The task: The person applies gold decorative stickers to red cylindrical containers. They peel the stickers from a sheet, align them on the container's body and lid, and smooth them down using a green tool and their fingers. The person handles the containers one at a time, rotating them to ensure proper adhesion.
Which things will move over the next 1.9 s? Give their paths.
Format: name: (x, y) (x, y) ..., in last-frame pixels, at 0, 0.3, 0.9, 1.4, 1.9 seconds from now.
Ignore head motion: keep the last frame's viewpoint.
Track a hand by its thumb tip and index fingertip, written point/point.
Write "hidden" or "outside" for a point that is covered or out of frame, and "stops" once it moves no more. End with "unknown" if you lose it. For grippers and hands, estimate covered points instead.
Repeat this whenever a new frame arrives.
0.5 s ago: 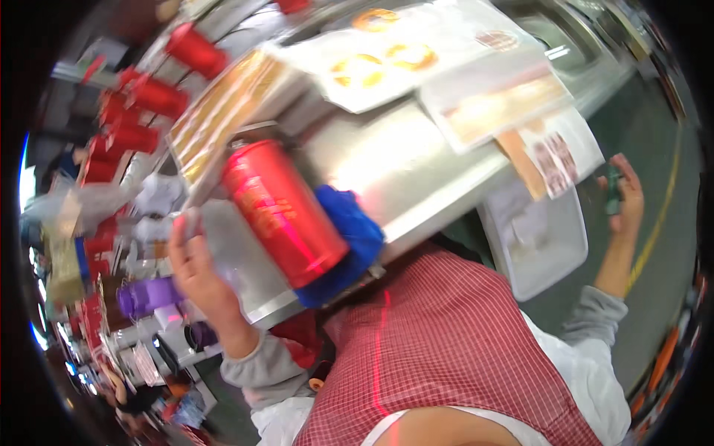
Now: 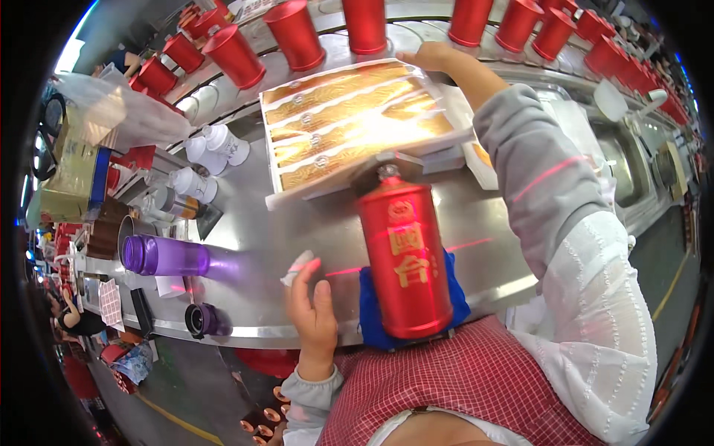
long gold sticker strip: (332, 80) (330, 78) (411, 38) (624, 165) hidden
left hand: (323, 281)/(316, 261) (321, 273)/(316, 257) (320, 274)/(318, 258) (307, 274)/(308, 258) (320, 281)/(316, 267)
right hand: (391, 57)/(420, 61) (385, 61)/(406, 56) (484, 33)/(485, 37) (646, 170)/(648, 173) (608, 181)/(610, 180)

